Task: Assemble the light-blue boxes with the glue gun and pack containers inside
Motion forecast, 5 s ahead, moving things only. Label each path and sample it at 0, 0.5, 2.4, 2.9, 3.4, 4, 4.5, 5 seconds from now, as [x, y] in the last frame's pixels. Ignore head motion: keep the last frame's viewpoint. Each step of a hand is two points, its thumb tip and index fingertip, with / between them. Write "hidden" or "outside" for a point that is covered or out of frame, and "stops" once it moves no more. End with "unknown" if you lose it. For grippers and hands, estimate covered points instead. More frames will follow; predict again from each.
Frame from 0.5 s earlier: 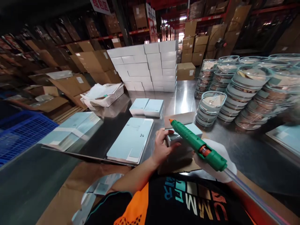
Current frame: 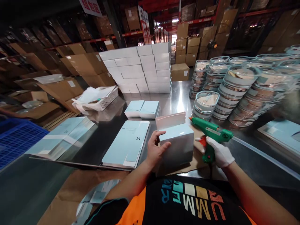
light-blue box: [176, 142] [179, 148] [164, 105] stops
light-blue box: [127, 142] [127, 142] [128, 137] [166, 140] [182, 138] [174, 142] [175, 143] [180, 142]
green glue gun: [210, 132] [210, 142] [210, 142] [210, 142] [206, 141] [201, 139] [240, 134] [200, 139]
left hand: [170, 142]/[165, 133] [168, 142]/[165, 135] [119, 132]/[113, 134] [156, 144]/[165, 131] [178, 153]/[168, 134] [162, 141]/[159, 129] [165, 134]/[161, 125] [180, 144]/[173, 132]

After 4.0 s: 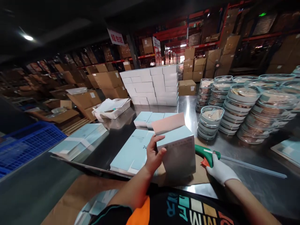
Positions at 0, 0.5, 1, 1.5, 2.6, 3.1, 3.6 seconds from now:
light-blue box: [177, 150] [178, 151] [183, 151] [179, 153] [185, 155] [169, 123] [177, 133]
green glue gun: [205, 154] [242, 148] [202, 150] hidden [204, 156] stops
round clear container with blue rim: [211, 115] [211, 115] [211, 115] [211, 115] [211, 115] [216, 117] [223, 107]
left hand: [166, 149]/[164, 139] [169, 143]/[166, 135] [183, 153]/[177, 142] [170, 143]/[168, 136] [176, 153]/[183, 136] [161, 137]/[150, 128] [168, 148]/[157, 136]
right hand: [205, 161]/[209, 155] [221, 156]/[224, 148] [190, 157]/[196, 162] unknown

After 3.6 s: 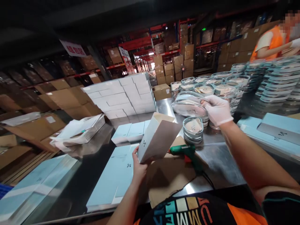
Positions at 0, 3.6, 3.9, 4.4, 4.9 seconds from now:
light-blue box: [158, 138] [161, 161] [163, 159] [157, 163] [170, 160]
green glue gun: [187, 152] [189, 151] [192, 148] [192, 148] hidden
left hand: [152, 156]/[138, 147] [148, 157]/[147, 151] [153, 160]/[152, 153] [152, 163]/[155, 159] [159, 170]/[155, 157]
right hand: [201, 100]/[200, 101] [192, 146]/[193, 154] [170, 144]/[168, 140] [169, 160]/[165, 157] [179, 145]/[180, 132]

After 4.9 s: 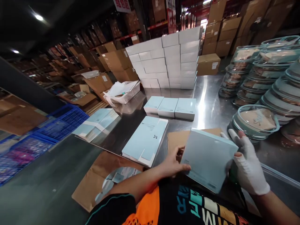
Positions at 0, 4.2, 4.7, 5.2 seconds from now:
light-blue box: [208, 159] [152, 102] stops
light-blue box: [146, 139] [196, 144] [200, 140] [200, 149]
green glue gun: hidden outside [229, 141] hidden
left hand: [190, 164]/[185, 144] [187, 138]/[180, 126] [202, 148]/[191, 132] [188, 139]/[183, 127]
right hand: [231, 149]/[236, 131] [262, 161]/[264, 154] [213, 155]/[222, 162] unknown

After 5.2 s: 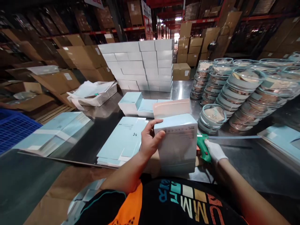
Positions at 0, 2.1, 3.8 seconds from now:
light-blue box: [176, 141] [215, 109] [176, 150]
round clear container with blue rim: [214, 114] hidden [174, 145]
left hand: [164, 131]/[161, 122] [205, 127]/[206, 124] [165, 161]/[158, 141]

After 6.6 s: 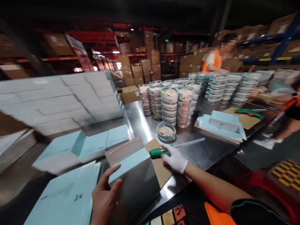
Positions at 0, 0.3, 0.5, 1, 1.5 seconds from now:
light-blue box: [134, 178] [136, 179] [136, 180] [132, 176] [126, 181]
left hand: [120, 174]/[117, 167] [121, 186]/[118, 174] [122, 183]/[111, 186] [124, 189]/[124, 174] [115, 194]/[128, 180]
right hand: [159, 154]/[160, 148] [143, 163]/[142, 154] [146, 185]/[145, 156] [147, 173]/[140, 168] [146, 173]/[135, 173]

